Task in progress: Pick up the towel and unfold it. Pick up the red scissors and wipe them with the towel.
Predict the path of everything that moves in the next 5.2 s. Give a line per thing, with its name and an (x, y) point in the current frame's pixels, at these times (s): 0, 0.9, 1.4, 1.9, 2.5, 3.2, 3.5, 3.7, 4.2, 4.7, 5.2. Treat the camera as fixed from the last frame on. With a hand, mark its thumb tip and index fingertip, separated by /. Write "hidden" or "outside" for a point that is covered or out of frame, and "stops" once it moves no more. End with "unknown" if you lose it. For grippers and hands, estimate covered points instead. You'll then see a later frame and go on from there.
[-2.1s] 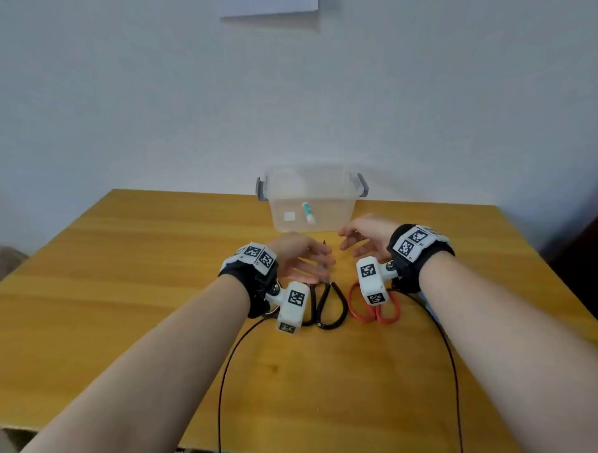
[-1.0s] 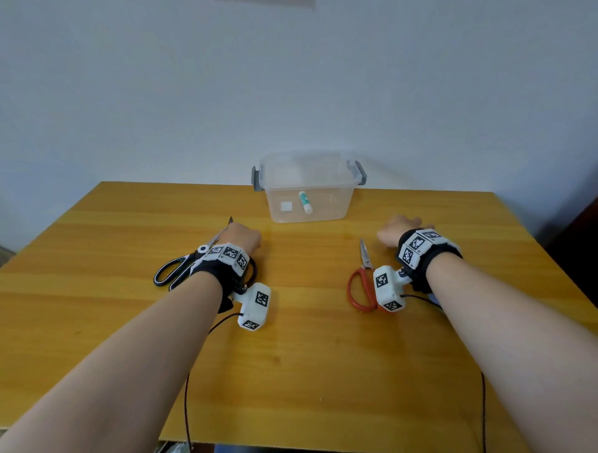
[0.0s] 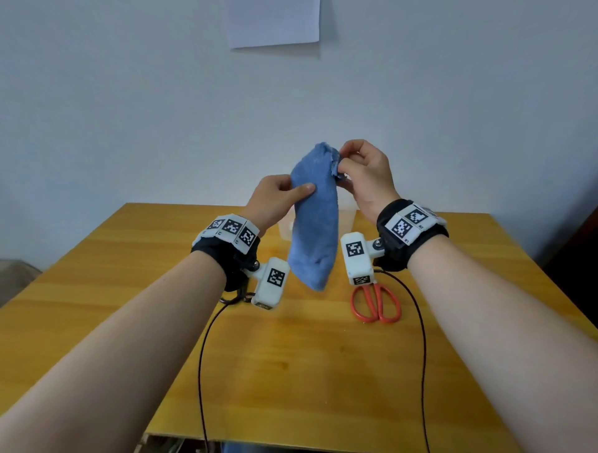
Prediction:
blue towel: (315, 217) (281, 231) (300, 228) (294, 238) (304, 246) (343, 231) (390, 270) (390, 283) (363, 293) (341, 282) (336, 270)
red-handled scissors: (375, 297) (375, 297) (375, 297) (375, 297) (375, 297) (375, 297) (375, 297) (375, 297) (332, 271) (296, 256) (307, 226)
left hand: (311, 182)/(302, 187) (259, 168)/(265, 179) (258, 195)/(251, 197) (291, 214)/(291, 214) (304, 220)/(302, 216) (333, 246)/(330, 245) (335, 266)/(331, 271) (349, 285)/(344, 289) (324, 272)/(326, 270) (276, 237)/(276, 239) (290, 255)/(301, 244)
right hand: (338, 172)/(341, 158) (308, 227)/(308, 228) (309, 189)/(306, 190) (328, 205)/(340, 196) (299, 208)/(296, 213) (331, 197)/(332, 207) (380, 259)/(388, 265) (377, 273)/(383, 274) (344, 268)/(347, 275) (315, 256)/(322, 263) (321, 234)/(325, 242)

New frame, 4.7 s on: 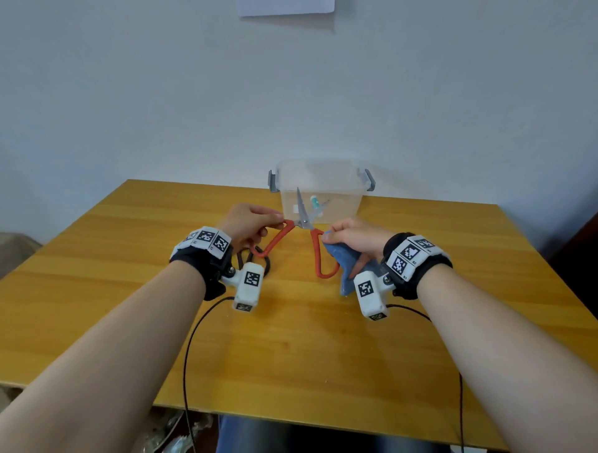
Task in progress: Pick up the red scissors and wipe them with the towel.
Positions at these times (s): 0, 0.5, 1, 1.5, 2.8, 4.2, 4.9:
blue towel: (348, 263) (343, 251) (344, 262) (373, 246) (354, 245) stops
red-handled scissors: (303, 235) (315, 204) (311, 214) (316, 231) (330, 220) (327, 231) (327, 232)
left hand: (280, 217)/(281, 220) (295, 237)/(306, 226) (315, 212)/(318, 216) (316, 228)/(319, 239) (328, 234)/(324, 239) stops
right hand: (320, 238)/(327, 245) (327, 216)/(331, 224) (318, 234)/(328, 243) (362, 225)/(362, 231) (346, 234)/(344, 226) (340, 229)/(338, 221) (339, 231)/(338, 224)

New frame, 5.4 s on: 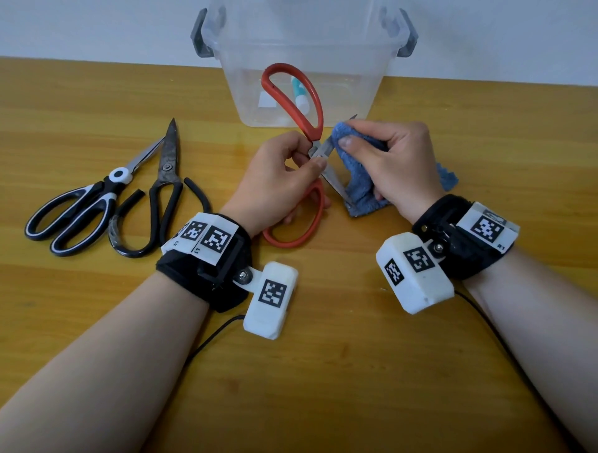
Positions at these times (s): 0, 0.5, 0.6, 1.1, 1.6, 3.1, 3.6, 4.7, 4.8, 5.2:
right hand: (348, 137)/(347, 116) (334, 152)/(332, 136) (334, 147)/(332, 130) (346, 133)/(345, 116) (334, 148)/(330, 133) (331, 149)/(332, 135) (340, 139)/(338, 129) (334, 148)/(330, 134) (342, 134)/(340, 118) (340, 139)/(339, 125)

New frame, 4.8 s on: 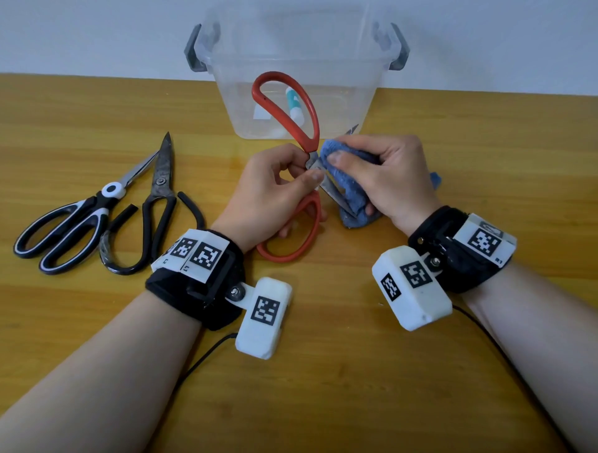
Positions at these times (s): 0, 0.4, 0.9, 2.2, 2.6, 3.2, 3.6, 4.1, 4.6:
blue towel: (353, 184) (352, 184) (364, 173) (378, 136) (389, 142) (376, 148) (388, 141) (394, 148) (377, 139)
left hand: (319, 170)/(312, 179) (319, 172)/(312, 180) (319, 171)/(309, 182) (308, 159)/(297, 171) (313, 168)/(309, 177) (313, 166)/(304, 179) (313, 169)/(308, 180) (315, 168)/(305, 177) (313, 171)/(310, 181)
right hand: (336, 147)/(333, 132) (334, 152)/(332, 138) (353, 134)/(352, 122) (344, 147)/(340, 142) (324, 168)/(312, 156) (352, 141)/(345, 125) (323, 166)/(316, 157) (370, 134)/(367, 116) (321, 168)/(311, 160)

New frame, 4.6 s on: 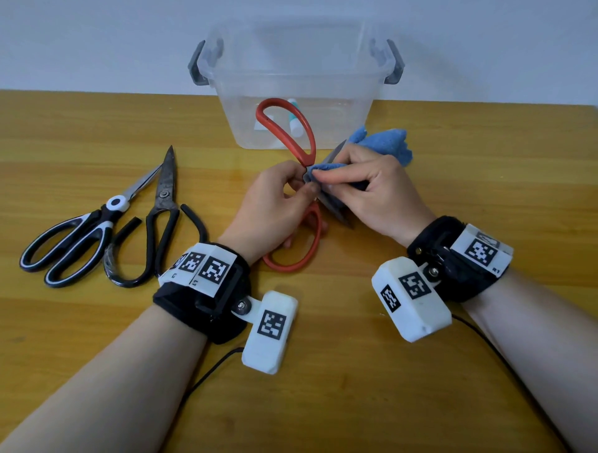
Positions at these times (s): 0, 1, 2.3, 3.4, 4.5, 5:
blue towel: (376, 151) (383, 136) (338, 161) (347, 162) (354, 162) (368, 145)
red-handled scissors: (302, 181) (298, 173) (293, 170) (305, 182) (307, 184) (299, 176)
left hand: (313, 182)/(311, 192) (310, 173)/(301, 182) (305, 169)/(295, 179) (322, 182)/(314, 192) (324, 187)/(313, 193) (313, 178)/(303, 187)
right hand: (321, 180)/(311, 171) (372, 140)/(389, 94) (333, 169)/(333, 149) (336, 162)/(339, 151) (341, 158)/(366, 168) (350, 149)/(374, 140)

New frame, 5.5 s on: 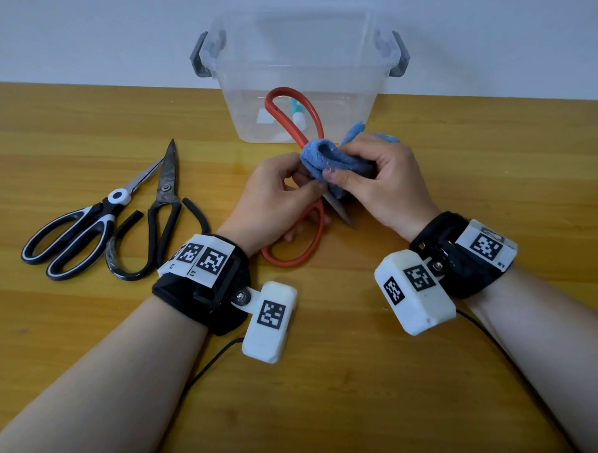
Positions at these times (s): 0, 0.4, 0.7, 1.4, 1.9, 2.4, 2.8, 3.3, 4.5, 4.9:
blue towel: (336, 162) (367, 142) (350, 156) (339, 151) (335, 151) (373, 141) (334, 165) (333, 164) (347, 178) (375, 144)
left hand: (322, 180)/(317, 182) (320, 176)/(309, 184) (326, 180)/(315, 186) (317, 172)/(304, 176) (320, 178)/(319, 180) (318, 171)/(305, 177) (320, 180)/(317, 180) (319, 176)/(314, 178) (325, 185)/(318, 191) (317, 170)/(307, 180)
right hand: (324, 172)/(326, 158) (358, 137)/(362, 130) (335, 159)/(347, 150) (338, 158)/(339, 137) (328, 173)/(320, 154) (378, 131)/(383, 129) (328, 172)/(323, 157) (324, 172)/(326, 158) (335, 161)/(346, 164) (389, 118)/(391, 123)

